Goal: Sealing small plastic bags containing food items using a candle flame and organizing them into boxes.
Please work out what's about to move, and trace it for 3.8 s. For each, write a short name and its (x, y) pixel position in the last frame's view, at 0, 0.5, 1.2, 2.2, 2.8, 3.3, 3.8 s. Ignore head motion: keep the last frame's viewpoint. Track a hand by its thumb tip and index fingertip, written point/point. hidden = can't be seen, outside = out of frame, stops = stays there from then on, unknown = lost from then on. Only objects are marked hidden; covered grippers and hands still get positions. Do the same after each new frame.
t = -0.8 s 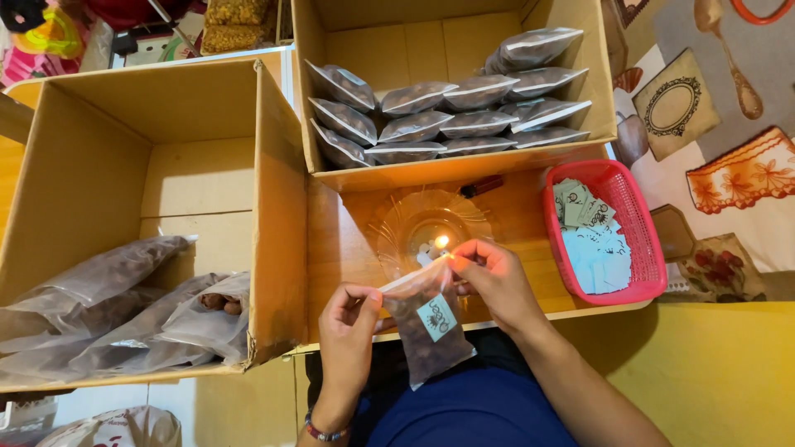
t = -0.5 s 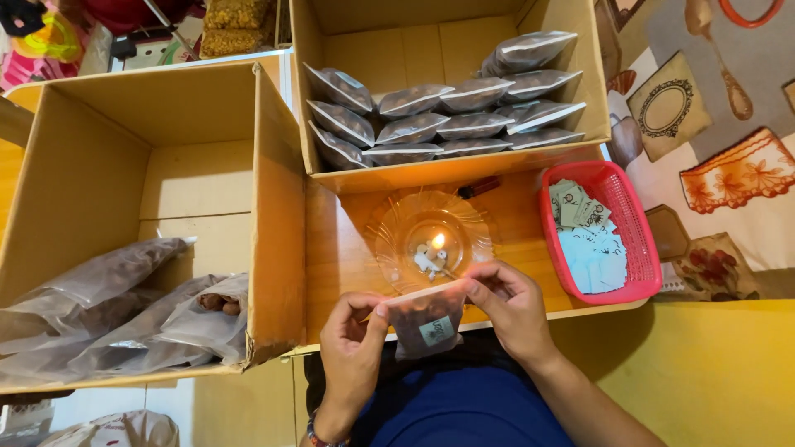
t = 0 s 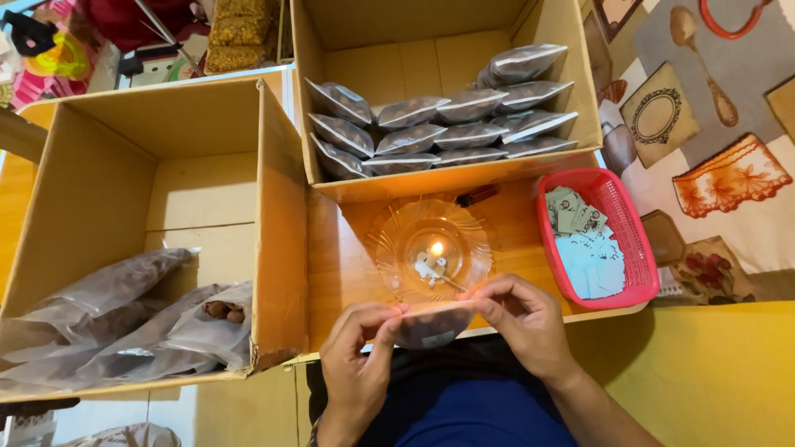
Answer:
small labeled plastic bag of brown food: (434, 325) (432, 331) (427, 331) (423, 341) (429, 341) (442, 346) (455, 345)
left hand: (395, 318)/(400, 316) (397, 327)/(401, 326) (392, 327)/(396, 325) (405, 339)/(405, 333) (426, 344)/(426, 339) (424, 354)/(431, 343) (446, 360)/(436, 348)
right hand: (478, 302)/(475, 303) (469, 313)/(476, 312) (450, 328)/(456, 295) (438, 336)/(445, 327) (434, 345)/(438, 338) (460, 352)/(471, 347) (473, 345)/(483, 343)

